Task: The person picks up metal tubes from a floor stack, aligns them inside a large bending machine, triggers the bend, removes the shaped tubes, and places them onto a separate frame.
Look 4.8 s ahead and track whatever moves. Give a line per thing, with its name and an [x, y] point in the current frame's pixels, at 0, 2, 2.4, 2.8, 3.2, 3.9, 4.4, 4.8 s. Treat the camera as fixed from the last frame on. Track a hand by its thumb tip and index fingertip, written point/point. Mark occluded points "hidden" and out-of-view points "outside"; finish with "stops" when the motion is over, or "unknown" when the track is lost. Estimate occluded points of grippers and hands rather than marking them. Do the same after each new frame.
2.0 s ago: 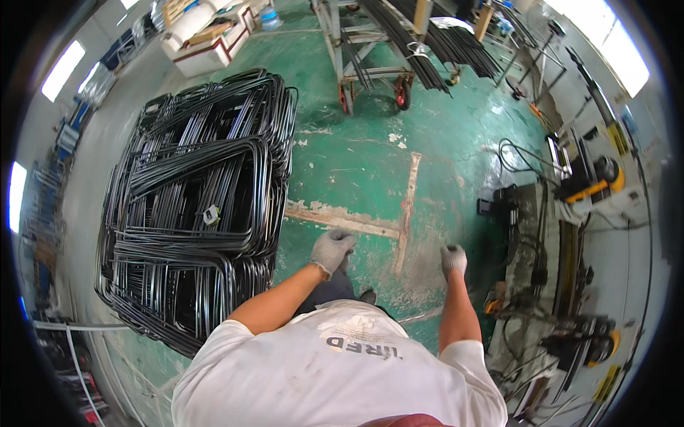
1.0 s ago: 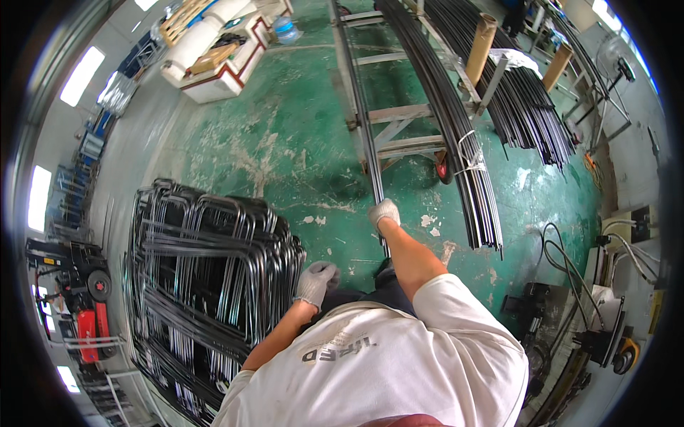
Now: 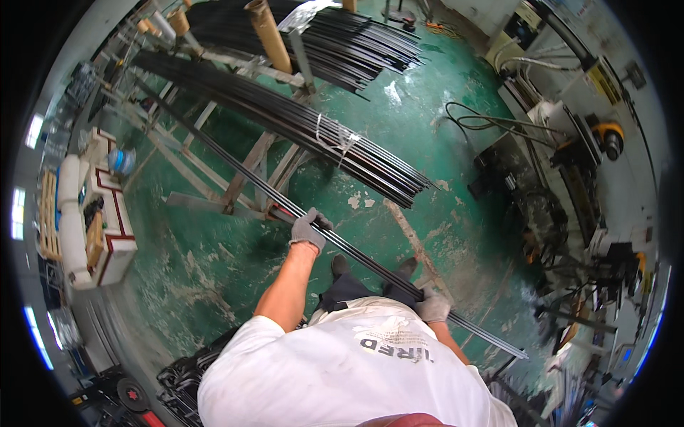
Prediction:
bundle of long black metal tubes: [296, 212] [583, 176] [578, 187] [578, 184] [576, 187] [572, 184] [565, 175] [555, 152]
left hand: [313, 211]/[315, 216] [538, 60]/[541, 64] [527, 61]/[530, 64] [528, 69]/[531, 71] [531, 72]/[534, 76] [535, 75]/[537, 79] [525, 64]/[528, 68] [544, 77]/[546, 83]
right hand: [422, 303]/[423, 295] [617, 251]/[614, 251] [613, 260]/[606, 265] [618, 260]/[616, 260] [615, 251]/[611, 254] [616, 246]/[610, 247] [617, 229]/[610, 232] [611, 214]/[609, 212]

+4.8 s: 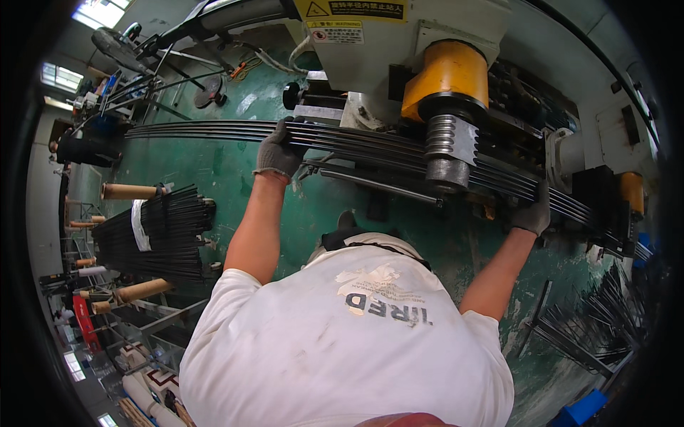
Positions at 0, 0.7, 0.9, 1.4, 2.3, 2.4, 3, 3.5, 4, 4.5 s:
bundle of long black metal tubes: [401, 153] [389, 142] [398, 140] [503, 149] [503, 149] [503, 149] [532, 180] [549, 192] [544, 185] [547, 184]
left hand: [277, 121]/[290, 119] [242, 146]/[260, 139] [232, 159]/[251, 153] [302, 202]/[303, 205] [456, 261]/[453, 254] [460, 247]/[456, 243] [514, 242]/[508, 236] [529, 268]/[523, 264] [537, 260]/[531, 257] [539, 263]/[534, 262]
right hand: [544, 183]/[539, 176] [579, 201]/[576, 196] [580, 216]/[590, 203] [483, 285]/[470, 282] [577, 300]/[572, 301] [598, 287]/[593, 289] [629, 243]/[625, 244] [641, 253]/[636, 252] [639, 245]/[637, 245] [640, 247]/[638, 247]

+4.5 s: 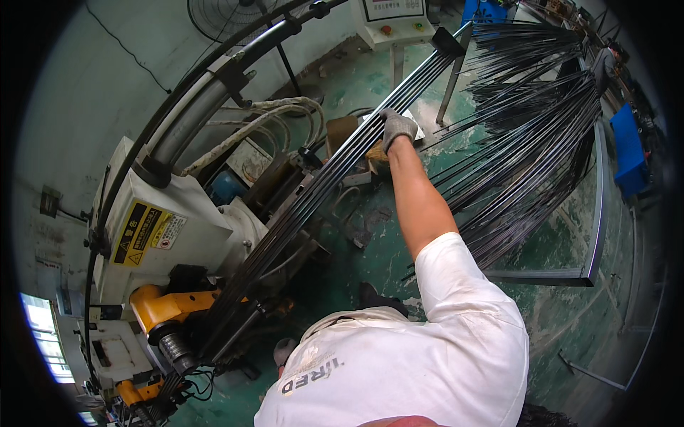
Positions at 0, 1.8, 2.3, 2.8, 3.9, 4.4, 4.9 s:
bundle of long black metal tubes: [232, 290] [219, 295] [219, 295] [219, 295] [219, 295] [217, 323] [202, 334]
left hand: [294, 342]/[294, 343] [292, 387]/[294, 385] [272, 417]/[275, 416] [249, 409]/[254, 411] [227, 406]/[227, 405] outside unknown
right hand: [382, 112]/[382, 117] [403, 269]/[391, 265] [368, 335]/[382, 327] [296, 346]/[300, 339] [279, 378]/[285, 381] [169, 370]/[163, 364] [163, 363]/[160, 365]

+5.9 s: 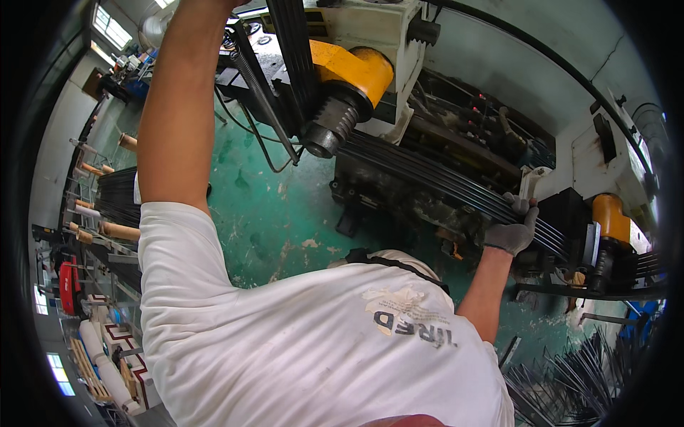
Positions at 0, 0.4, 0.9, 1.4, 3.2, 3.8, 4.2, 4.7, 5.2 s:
bundle of long black metal tubes: [427, 177] [434, 178] [441, 183] [440, 186] [445, 264] [450, 425] outside outside outside
left hand: outside outside outside outside [189, 29]/[199, 18] [456, 312]/[455, 315] [466, 366]/[468, 363] [485, 412]/[485, 412] unknown
right hand: [538, 208]/[532, 202] [538, 209]/[533, 203] [536, 207]/[531, 202] [528, 212]/[522, 207] [510, 285]/[502, 278] outside outside unknown

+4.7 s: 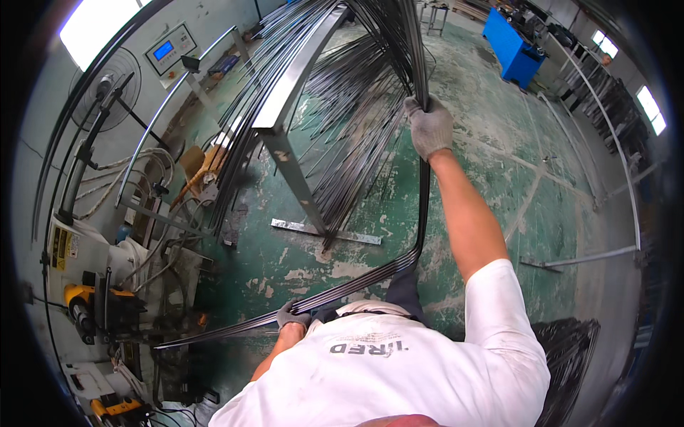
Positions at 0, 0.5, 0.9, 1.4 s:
bundle of long black metal tubes: [415, 254] [450, 140] [415, 44] [395, 7]
left hand: [292, 300]/[297, 296] [336, 126]/[330, 115] [326, 48]/[309, 43] [334, 37]/[316, 30]
right hand: [407, 98]/[414, 103] [377, 43]/[384, 44] [377, 37]/[379, 27] [365, 4]/outside

